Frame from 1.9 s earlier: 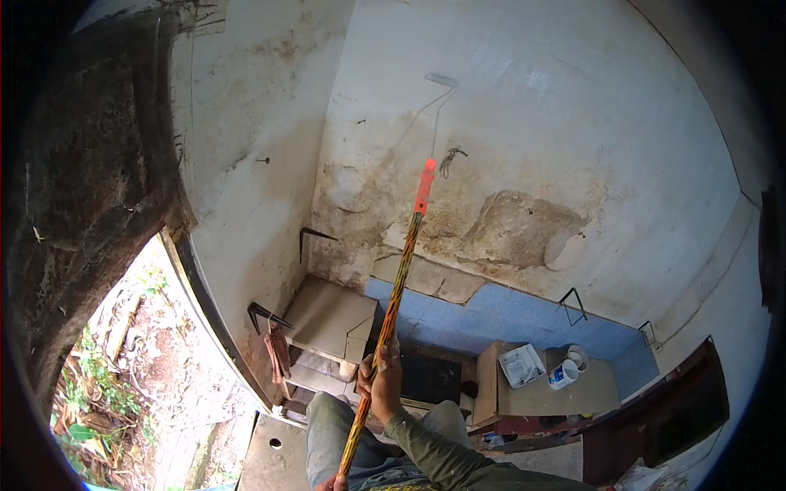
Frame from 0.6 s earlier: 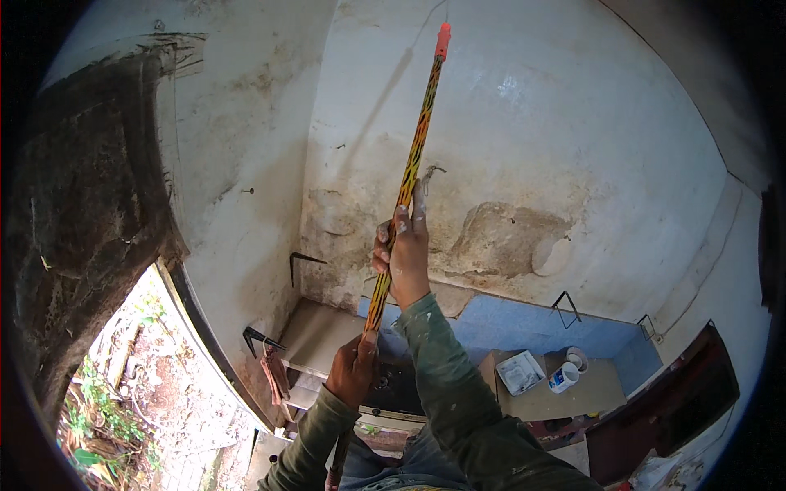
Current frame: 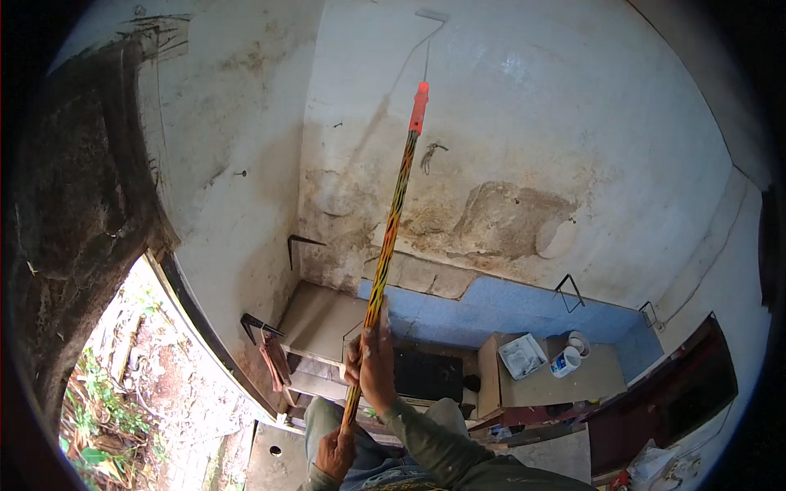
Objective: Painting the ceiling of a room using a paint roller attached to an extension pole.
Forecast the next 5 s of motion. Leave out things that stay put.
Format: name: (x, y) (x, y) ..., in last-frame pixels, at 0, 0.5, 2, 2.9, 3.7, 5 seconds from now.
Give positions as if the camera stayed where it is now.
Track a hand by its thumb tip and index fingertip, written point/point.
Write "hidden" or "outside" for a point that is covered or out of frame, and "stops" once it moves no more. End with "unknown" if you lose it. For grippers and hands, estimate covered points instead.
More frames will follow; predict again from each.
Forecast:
paint roller on yellow-black patterned extension pole: (391, 236) (369, 307) (385, 236) (402, 313) (388, 313) (402, 310)
left hand: (344, 425)/(353, 446) (332, 473)/(342, 484) (332, 428)/(335, 435) (343, 482)/(345, 483) (329, 484)/(331, 482) (341, 487)/(345, 490)
right hand: (371, 330)/(358, 348) (346, 395)/(342, 394) (362, 316)/(350, 304) (390, 358)/(374, 368) (377, 360)/(366, 374) (390, 363)/(373, 372)

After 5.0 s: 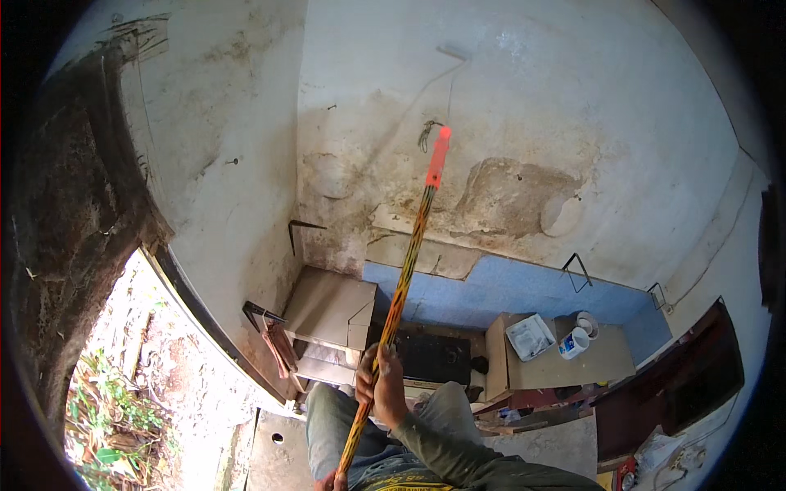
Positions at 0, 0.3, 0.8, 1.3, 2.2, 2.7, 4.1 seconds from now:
paint roller on yellow-black patterned extension pole: (400, 292) (401, 306) (445, 246) (401, 314) (465, 264) (418, 299) (368, 296)
left hand: (342, 474)/(347, 478) (342, 481)/(347, 482) (365, 435)/(362, 446) (338, 485)/(344, 490) (375, 449)/(371, 436) (358, 466)/(356, 462) (335, 474)/(339, 479)
right hand: (386, 347)/(370, 357) (388, 357)/(373, 366) (435, 285)/(416, 299) (387, 366)/(371, 374) (454, 303)/(434, 316) (405, 348)/(388, 361) (354, 346)/(341, 357)

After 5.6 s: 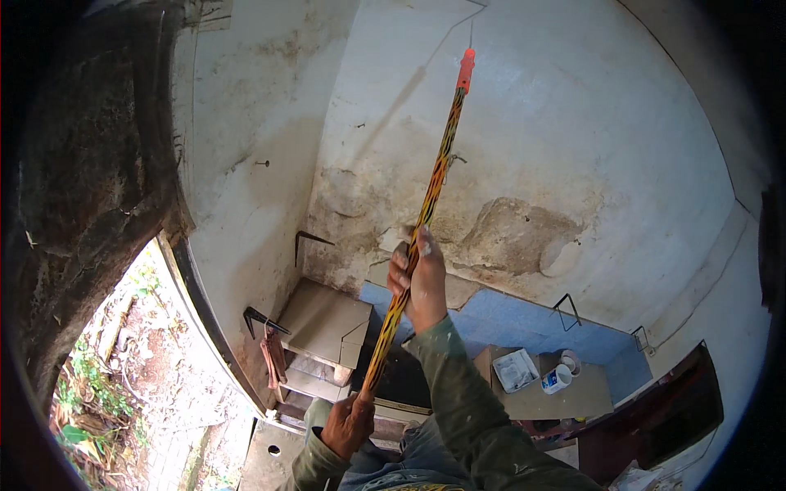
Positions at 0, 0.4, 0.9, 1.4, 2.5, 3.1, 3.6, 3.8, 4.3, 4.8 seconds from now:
paint roller on yellow-black patterned extension pole: (434, 190) (449, 145) (411, 250) (385, 322) (442, 150) (383, 296) (389, 328) (399, 317) (452, 212) (495, 335)
left hand: (365, 393)/(372, 417) (378, 335)/(384, 372) (348, 436)/(352, 450) (336, 487)/(338, 485) (374, 339)/(378, 373) (329, 466)/(334, 477) outside (337, 485)/(341, 489) (378, 395)/(375, 407) (334, 468)/(318, 468)
right hand: (427, 228)/(405, 233) (448, 155)/(427, 162) (397, 300)/(380, 310) (371, 375)/(356, 383) (439, 159)/(422, 154) (372, 335)/(359, 329) (368, 377)/(361, 385) (383, 362)/(372, 369) (446, 227)/(433, 240) (528, 311)/(507, 314)

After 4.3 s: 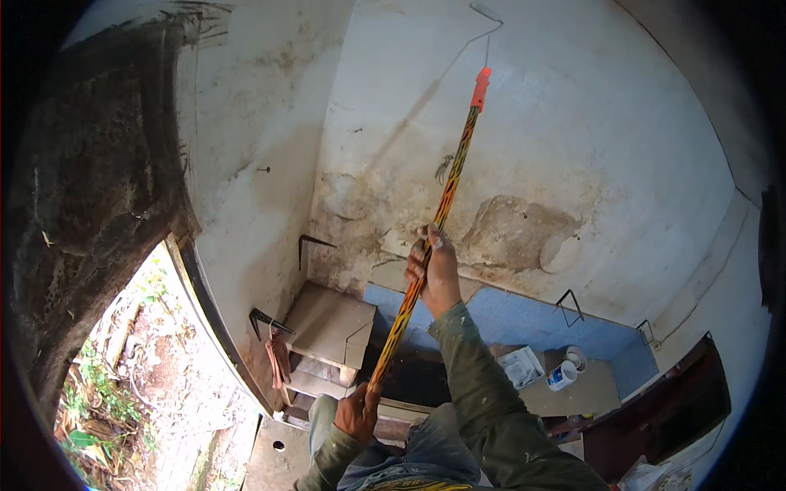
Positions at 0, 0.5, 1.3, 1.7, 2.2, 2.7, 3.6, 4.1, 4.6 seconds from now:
paint roller on yellow-black patterned extension pole: (442, 211) (490, 328) (479, 427) (491, 407) (501, 400) stops
left hand: (377, 388)/(375, 400) (335, 462)/(320, 462) (379, 475)/(364, 472) (440, 444)/(432, 433) (419, 460)/(419, 442) (434, 449)/(431, 436) (437, 441)/(430, 436) (435, 450)/(428, 445) (433, 438)/(424, 437)
right hand: (437, 225)/(425, 238) (520, 304)/(500, 307) (491, 421)/(481, 421) (477, 410)/(471, 407) (492, 398)/(489, 399) (491, 397)/(488, 398) (490, 396)/(488, 398) (487, 400)/(483, 402) (490, 395)/(488, 397)

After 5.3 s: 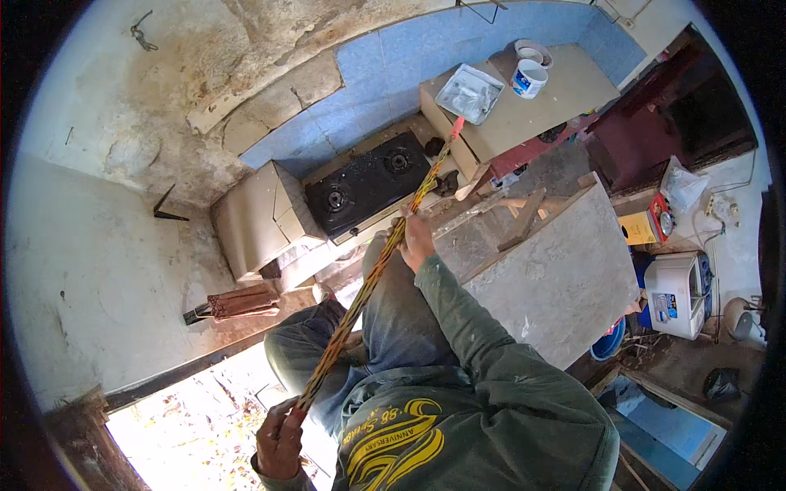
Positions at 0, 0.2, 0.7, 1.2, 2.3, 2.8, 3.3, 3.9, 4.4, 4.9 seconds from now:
paint roller on yellow-black patterned extension pole: (408, 216) (396, 225) (409, 202) (377, 233) (383, 224) (377, 232) (404, 209) (410, 225) (398, 233) (400, 246)
left hand: (298, 414)/(299, 407) (268, 438)/(274, 422) (275, 399)/(281, 387) (223, 446)/(223, 438) (248, 428)/(252, 424) (250, 441)/(249, 438) (286, 400)/(290, 392) (304, 426)/(297, 413) (339, 378)/(324, 380) (331, 408)/(315, 416)
right hand: (405, 207)/(402, 213) (393, 222)/(386, 230) (409, 191)/(406, 196) (374, 229)/(373, 234) (384, 208)/(383, 219) (376, 225)/(374, 233) (407, 197)/(405, 203) (405, 210)/(405, 222) (382, 234)/(385, 245) (402, 225)/(400, 236)

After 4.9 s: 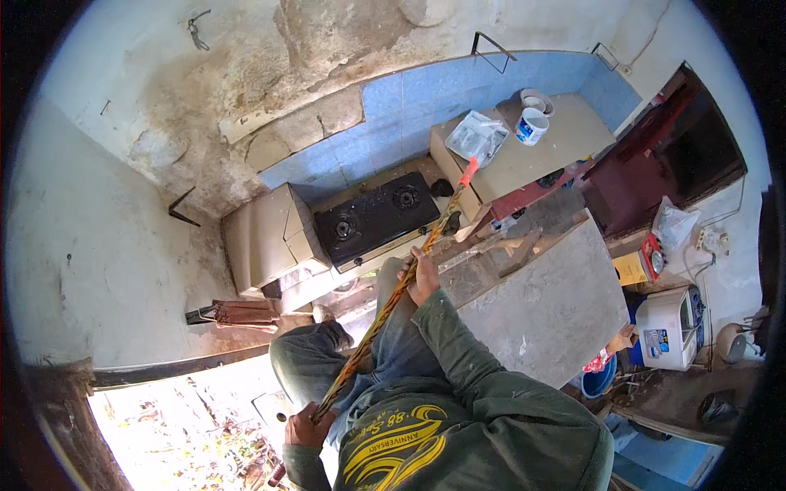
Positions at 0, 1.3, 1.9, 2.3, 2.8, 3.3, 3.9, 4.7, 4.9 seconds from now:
paint roller on yellow-black patterned extension pole: (415, 264) (458, 231) (237, 240) (201, 272) (132, 254) (99, 223) (98, 222) (93, 192) (86, 184)
left hand: (336, 412)/(318, 420) (313, 420)/(311, 422) (336, 448)/(343, 446) (353, 448)/(364, 447) (297, 423)/(314, 418) (255, 396)/(269, 385) (261, 400)/(259, 386) (263, 390)/(251, 374) (260, 384)/(255, 365)
right hand: (416, 248)/(414, 257) (416, 262)/(426, 287) (205, 368)/(225, 380) (195, 370)/(208, 382) (169, 374)/(166, 347) (160, 367)/(156, 337) (160, 343)/(154, 321) (188, 376)/(183, 337) (175, 368)/(170, 321)

